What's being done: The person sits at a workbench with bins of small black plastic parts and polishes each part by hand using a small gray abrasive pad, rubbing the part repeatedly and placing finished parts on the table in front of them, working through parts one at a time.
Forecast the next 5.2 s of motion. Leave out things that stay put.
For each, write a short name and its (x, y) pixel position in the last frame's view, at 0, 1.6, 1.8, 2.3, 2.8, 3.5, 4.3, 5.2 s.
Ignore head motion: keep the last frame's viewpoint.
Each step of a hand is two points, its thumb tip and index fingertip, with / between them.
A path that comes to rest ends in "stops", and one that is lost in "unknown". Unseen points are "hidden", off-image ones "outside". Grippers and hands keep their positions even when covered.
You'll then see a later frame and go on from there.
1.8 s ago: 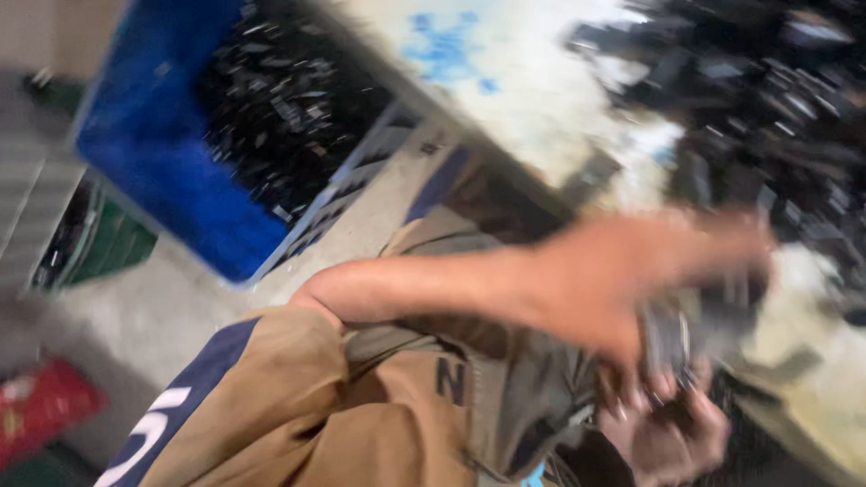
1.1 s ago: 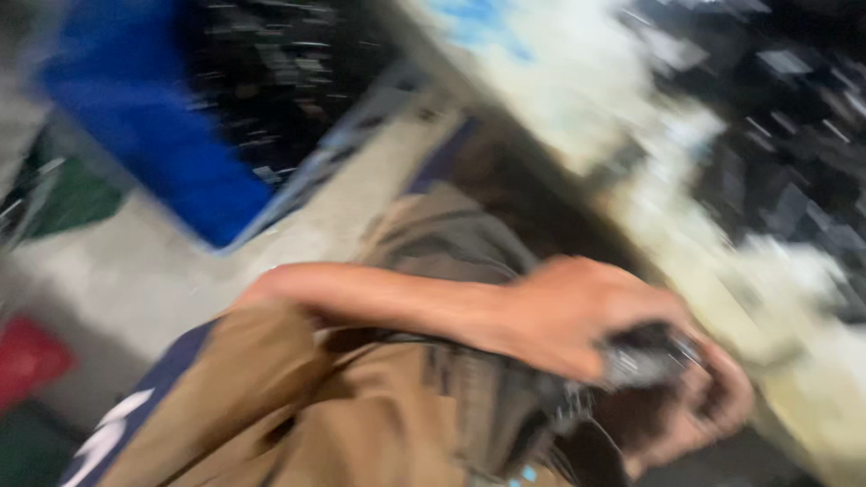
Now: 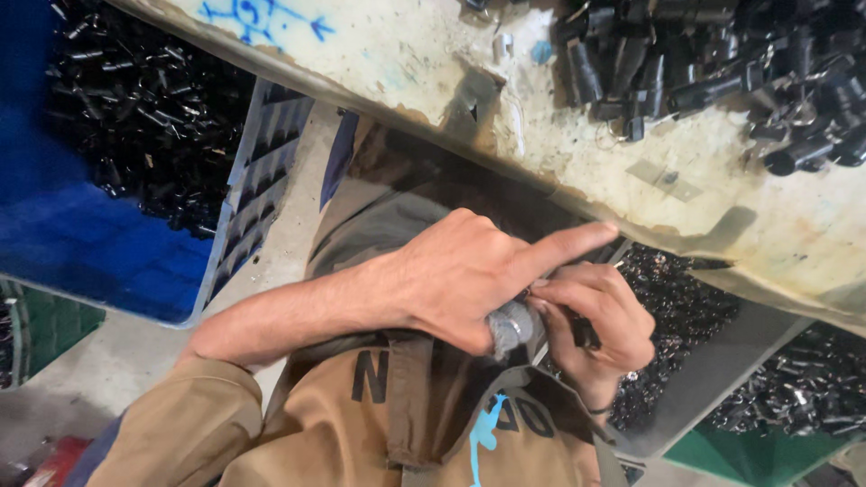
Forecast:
black cylindrical lock housing: hidden outside (474, 226) hidden hidden hidden hidden hidden
handful of small black plastic inserts: (583, 331) (566, 280) (584, 277) (547, 280) (563, 268) (611, 292) hidden (612, 275)
left hand: (491, 324)/(606, 215) (361, 78)/(448, 59) (519, 272)/(525, 213) (527, 297)/(577, 266) outside (518, 306)/(557, 227) (440, 296)/(523, 199) (569, 232)/(578, 207)
right hand: (532, 288)/(549, 280) (603, 264)/(565, 244) (613, 264)/(590, 245) (575, 285)/(561, 265) (596, 262)/(564, 237) (624, 315)/(657, 273) (537, 308)/(551, 280) (628, 306)/(651, 291)

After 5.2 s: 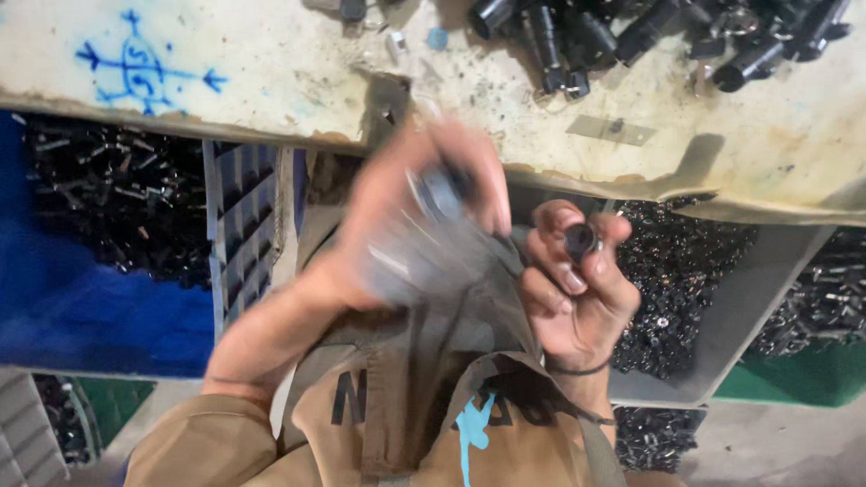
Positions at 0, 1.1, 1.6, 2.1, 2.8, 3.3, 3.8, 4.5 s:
handful of small black plastic inserts: (580, 241) hidden (580, 240) (591, 260) (584, 242) (579, 229) (606, 240) (559, 273)
left hand: (500, 219)/(499, 192) (475, 375)/(586, 235) (267, 117)/(240, 55) (283, 86)/(266, 12) (477, 363)/(576, 217) (271, 162)/(214, 74) unknown
right hand: (604, 268)/(622, 248) (534, 339)/(525, 305) (623, 232)/(584, 217) (634, 255)/(601, 246) (522, 317)/(526, 290) (621, 215)/(587, 192) (637, 256)/(627, 230) (571, 289)/(598, 271)

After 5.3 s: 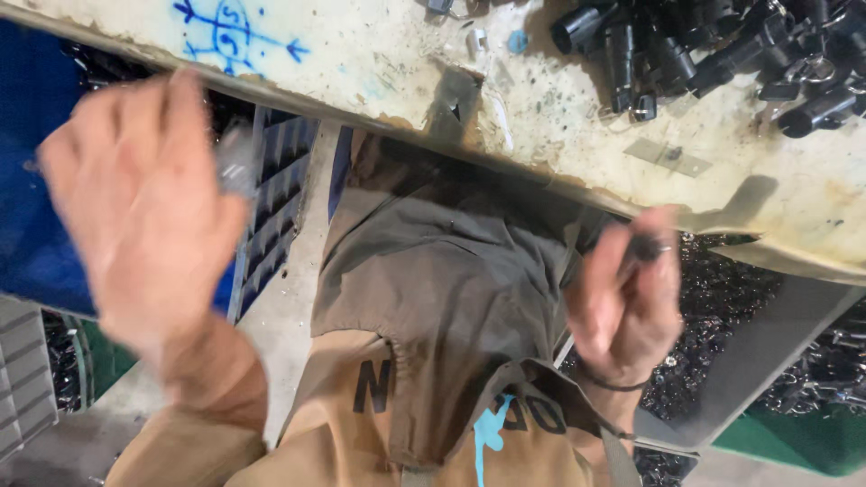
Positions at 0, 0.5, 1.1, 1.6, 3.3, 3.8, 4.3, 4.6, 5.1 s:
black cylindrical lock housing: hidden hidden hidden hidden hidden hidden hidden (522, 225) (551, 294)
handful of small black plastic inserts: (643, 248) (625, 266) (621, 324) hidden hidden hidden hidden hidden hidden
handful of small black plastic inserts: hidden hidden hidden hidden (606, 329) (710, 361) (741, 389) (671, 329) (605, 320)
right hand: (672, 254)/(664, 209) (664, 276)/(643, 273) (650, 335)/(664, 319) (530, 316)/(551, 307) (602, 296)/(614, 284) (742, 351)/(752, 339) (791, 391)/(788, 384) (709, 334)/(713, 302) (609, 333)/(631, 315)

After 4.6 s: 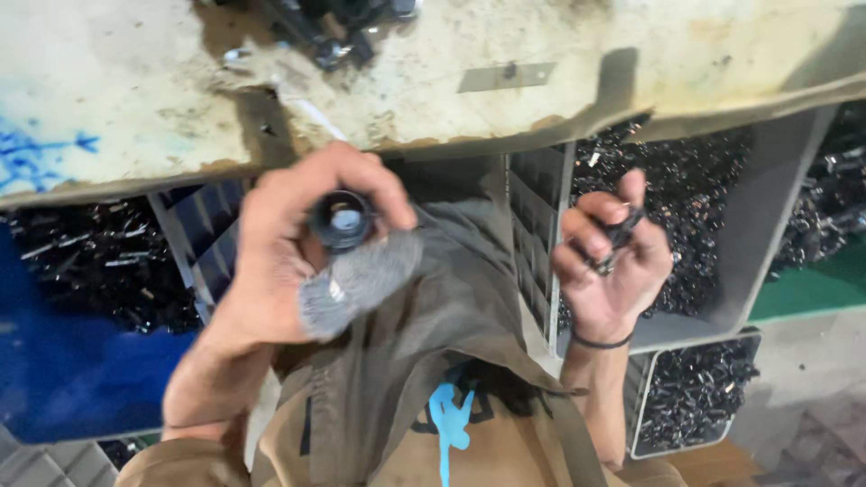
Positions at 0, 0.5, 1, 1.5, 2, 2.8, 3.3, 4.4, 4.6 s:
black cylindrical lock housing: (342, 222) (454, 262) hidden hidden hidden hidden hidden hidden hidden
black cylindrical lock housing: hidden hidden hidden hidden hidden (260, 49) (260, 49) (326, 198) (340, 229)
handful of small black plastic inserts: (613, 239) (511, 267) (532, 282) (551, 215) (525, 225) (496, 237) (527, 281) (513, 216) (524, 248)
left hand: (415, 254)/(409, 211) (473, 297)/(467, 201) (442, 334)/(489, 190) (167, 276)/(106, 189) (266, 73)/(278, 28) (465, 273)/(451, 234) (468, 314)/(445, 174) (242, 113)/(169, 49) (392, 238)/(362, 180)
right hand: (651, 229)/(640, 196) (516, 280)/(533, 252) (481, 278)/(481, 257) (582, 169)/(558, 164) (563, 191)/(520, 197) (499, 248)/(517, 229) (464, 279)/(472, 260) (547, 206)/(531, 208) (548, 248)/(555, 226)

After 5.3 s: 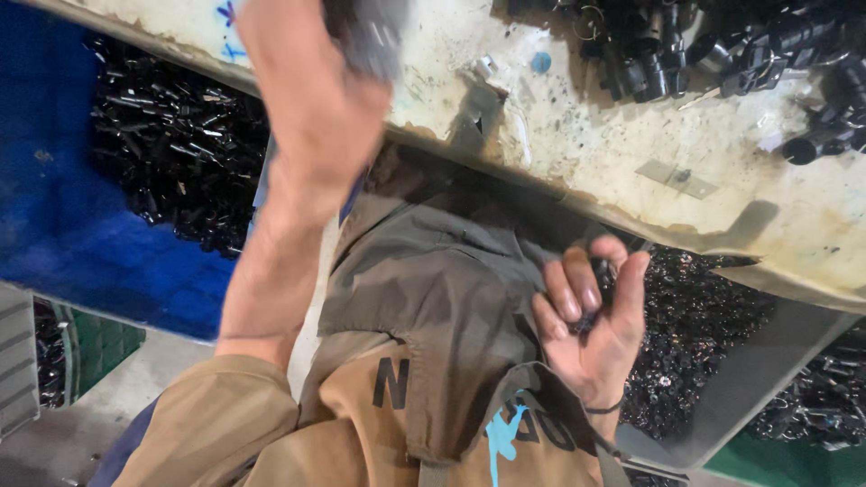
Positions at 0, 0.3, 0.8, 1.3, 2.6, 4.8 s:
black cylindrical lock housing: (344, 16) (472, 188) hidden hidden hidden hidden
handful of small black plastic inserts: (595, 291) (617, 283) (611, 284) (607, 280) hidden (650, 288)
left hand: (378, 24)/outside (507, 199)/(504, 170) (554, 293)/(604, 243) unknown
right hand: (648, 261)/(605, 249) (657, 282)/(621, 239) (636, 304)/(613, 272) (644, 259)/(605, 219) (556, 337)/(575, 317) (677, 293)/(679, 266)

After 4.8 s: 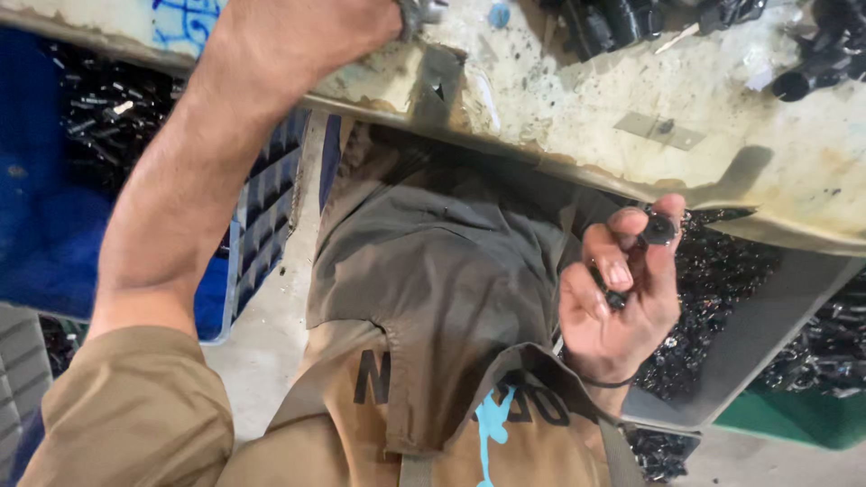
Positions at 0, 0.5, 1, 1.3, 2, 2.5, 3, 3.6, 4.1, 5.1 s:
handful of small black plastic inserts: (641, 250) (642, 306) (671, 269) (686, 251) (593, 269) (614, 284) (614, 265) (613, 245) (633, 281) hidden
right hand: (669, 253)/(669, 224) (659, 313)/(718, 297) (519, 296)/(530, 265) (734, 226)/(757, 179) (625, 257)/(612, 206) (631, 322)/(644, 288) (548, 294)/(569, 277) (654, 229)/(627, 189) (682, 297)/(633, 267) (556, 308)/(558, 288)

